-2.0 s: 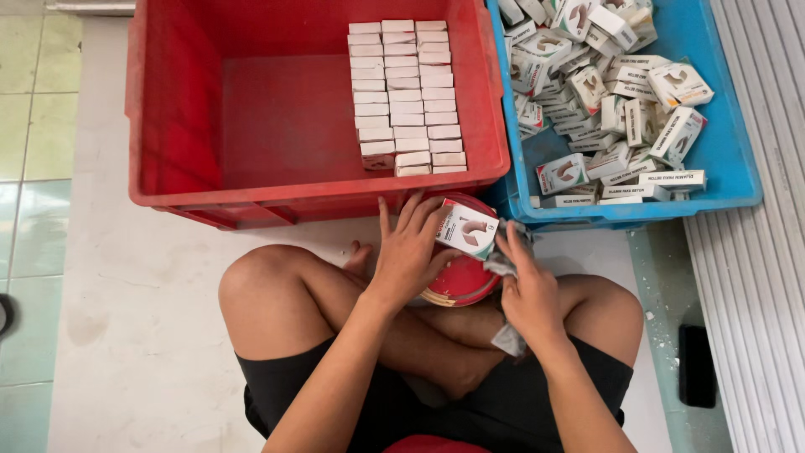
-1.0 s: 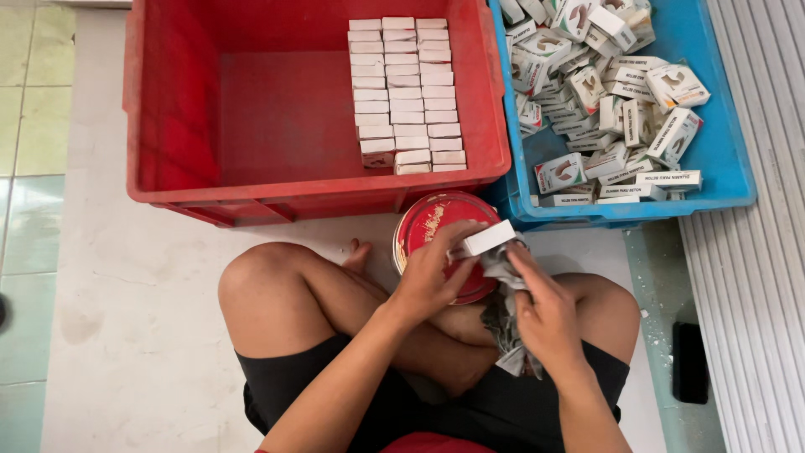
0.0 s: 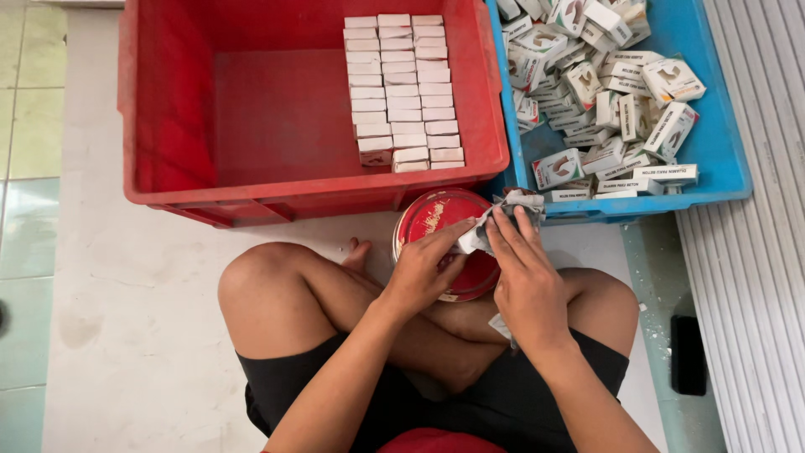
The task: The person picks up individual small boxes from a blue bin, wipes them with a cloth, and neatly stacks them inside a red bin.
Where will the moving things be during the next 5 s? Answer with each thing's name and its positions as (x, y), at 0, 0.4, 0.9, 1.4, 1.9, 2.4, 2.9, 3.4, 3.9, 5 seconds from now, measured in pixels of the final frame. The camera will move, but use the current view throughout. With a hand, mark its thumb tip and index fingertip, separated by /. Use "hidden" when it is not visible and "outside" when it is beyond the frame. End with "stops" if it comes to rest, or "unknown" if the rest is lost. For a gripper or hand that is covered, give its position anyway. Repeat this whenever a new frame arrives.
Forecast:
grey and white wiping cloth: (512, 220) (529, 228) (545, 302) (549, 267) stops
left hand: (465, 256)/(474, 227) (468, 263)/(482, 234) (465, 258)/(476, 229) (474, 269)/(468, 235) (462, 247)/(467, 227) (459, 237)/(466, 225) (456, 246)/(455, 235) (466, 245)/(462, 235) (466, 229)/(462, 229) (473, 229)/(472, 217)
right hand: (506, 259)/(487, 222) (519, 274)/(508, 225) (526, 284)/(515, 226) (469, 257)/(484, 212) (486, 258)/(472, 217) (485, 234)/(483, 200) (477, 253)/(491, 200) (479, 254)/(511, 202) (479, 251)/(496, 250) (477, 257)/(485, 247)

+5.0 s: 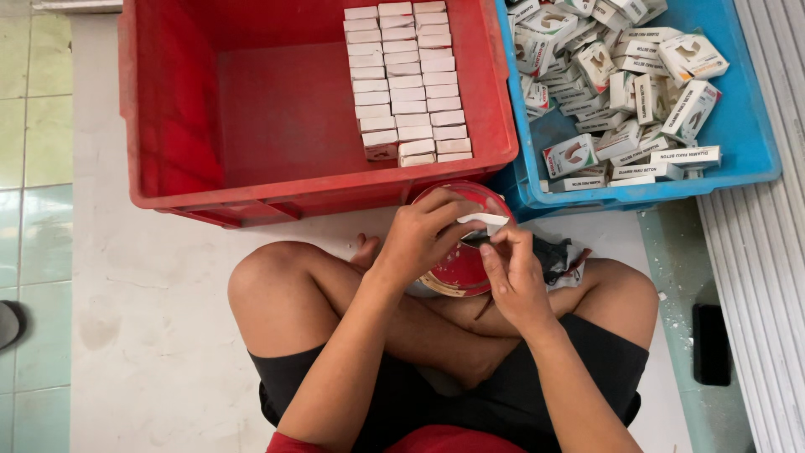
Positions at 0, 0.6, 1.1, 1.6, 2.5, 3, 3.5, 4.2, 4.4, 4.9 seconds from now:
clear plastic bag of white cable clips: hidden hidden hidden (484, 229) (477, 229) (476, 231) (476, 225) (489, 223) (494, 221) (506, 215)
left hand: (481, 223)/(480, 211) (482, 232)/(457, 221) (472, 235)/(466, 219) (479, 239)/(463, 217) (442, 227)/(471, 213) (461, 235)/(466, 206) (465, 241)/(466, 202) (467, 246)/(474, 204) (470, 246)/(476, 207) (467, 248)/(480, 208)
right hand: (486, 251)/(494, 241) (474, 257)/(491, 200) (485, 237)/(496, 192) (514, 231)/(522, 190) (508, 225)/(499, 216) (502, 233)/(503, 231) (500, 231)/(500, 226) (516, 215)/(519, 209) (528, 214)/(530, 208) (550, 195)/(544, 196)

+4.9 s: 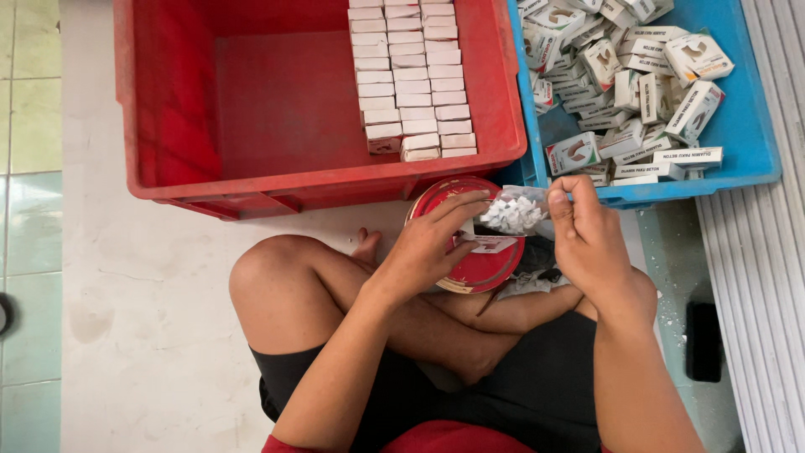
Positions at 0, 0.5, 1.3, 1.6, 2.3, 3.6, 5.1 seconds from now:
clear plastic bag of white cable clips: (514, 211) (516, 208) (515, 212) (514, 209) (493, 221) (494, 223) hidden
left hand: (475, 244)/(490, 204) (475, 244)/(489, 204) (476, 245)/(488, 206) (476, 244)/(491, 205) (476, 243)/(482, 205) (477, 232)/(452, 211) (483, 238)/(486, 213)
right hand: (560, 192)/(553, 193) (562, 186)/(553, 187) (558, 192)/(550, 190) (521, 211)/(543, 184) (515, 220)/(522, 191) (537, 222)/(544, 196) (521, 229)/(520, 221)

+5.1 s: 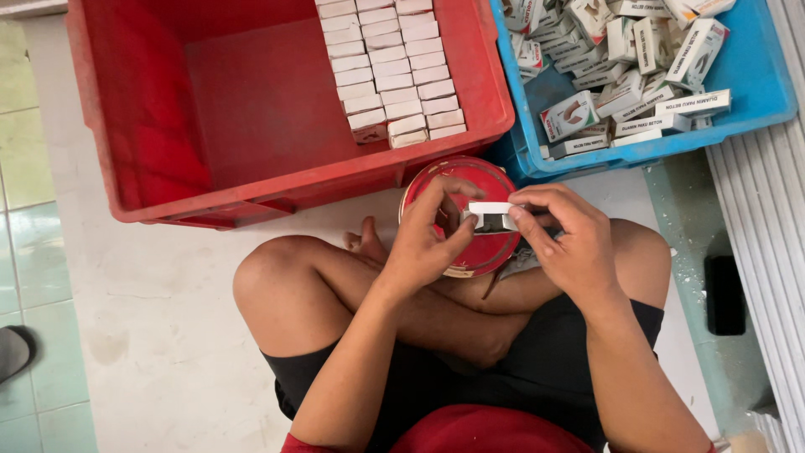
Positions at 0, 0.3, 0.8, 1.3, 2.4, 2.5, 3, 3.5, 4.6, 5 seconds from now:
small white printed cardboard box: (492, 219) (491, 216) (499, 215) (495, 216) (492, 212) (490, 213) (486, 209) (485, 208) (477, 214) (487, 212)
left hand: (474, 221)/(473, 195) (469, 219)/(482, 208) (482, 223)/(492, 216) (479, 242)/(482, 229) (490, 227)/(484, 195) (488, 227)/(481, 194) (483, 224)/(476, 189) (477, 226)/(472, 190) (475, 225)/(464, 176) (495, 256)/(483, 168)
right hand: (511, 207)/(510, 199) (505, 219)/(503, 213) (510, 218)/(506, 213) (506, 223)/(503, 216) (501, 220)/(499, 214) (500, 220)/(498, 214) (496, 217)/(494, 210) (492, 215)/(493, 205) (460, 189)/(471, 170) (497, 171)/(477, 177)

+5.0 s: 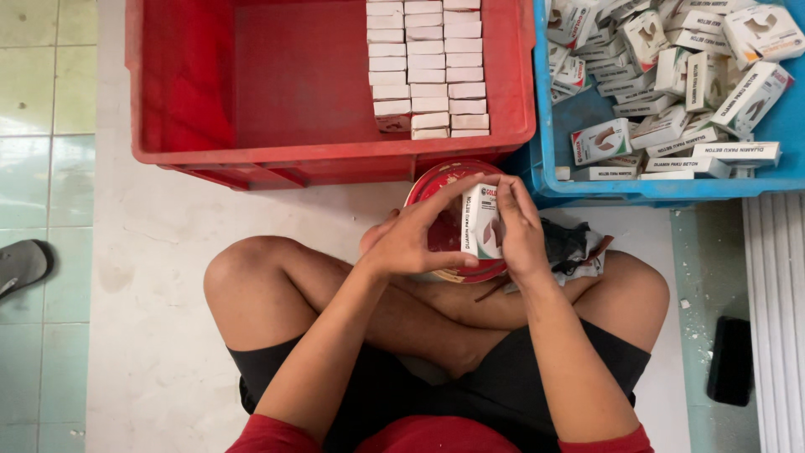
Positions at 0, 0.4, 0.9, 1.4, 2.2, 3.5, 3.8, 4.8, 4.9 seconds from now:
small white printed cardboard box: (483, 221) (481, 240) (479, 238) (479, 235) (475, 230) (470, 224) (472, 221) (387, 70) (384, 88)
left hand: (479, 266)/(485, 175) (476, 255)/(474, 208) (469, 216)/(470, 205) (492, 250)/(487, 203) (464, 206)/(473, 186) (451, 205)/(461, 181) (455, 208)/(459, 171) (367, 79)/(369, 57) (370, 96)/(367, 80)
right hand: (504, 182)/(484, 185) (491, 192)/(473, 197) (492, 193)/(473, 197) (492, 188)/(475, 190) (488, 191)/(480, 182) (499, 202)/(482, 176) (495, 201)/(487, 168) (409, 65)/(395, 44) (401, 84)/(394, 71)

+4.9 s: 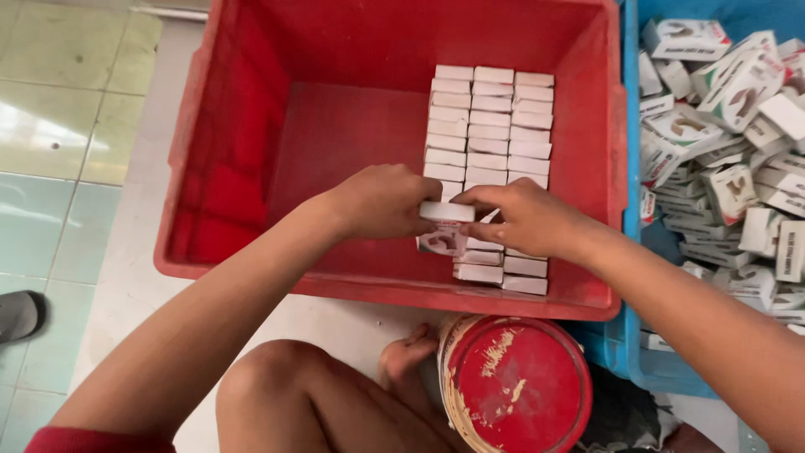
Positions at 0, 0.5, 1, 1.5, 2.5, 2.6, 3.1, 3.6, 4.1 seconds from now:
small white printed cardboard box: (445, 224) (444, 231) (439, 240) stops
left hand: (429, 230)/(427, 209) (432, 251)/(417, 225) (428, 259)/(414, 225) (430, 247)/(413, 222) (432, 246)/(410, 232) (428, 244)/(408, 233) (436, 245)/(404, 233) (429, 252)/(396, 237) (424, 255)/(411, 245)
right hand: (467, 226)/(459, 206) (464, 249)/(468, 221) (464, 253)/(466, 232) (458, 285)/(488, 252) (456, 258)/(481, 245) (452, 258)/(481, 244) (449, 253)/(481, 250) (453, 247)/(484, 242) (436, 259)/(483, 246)

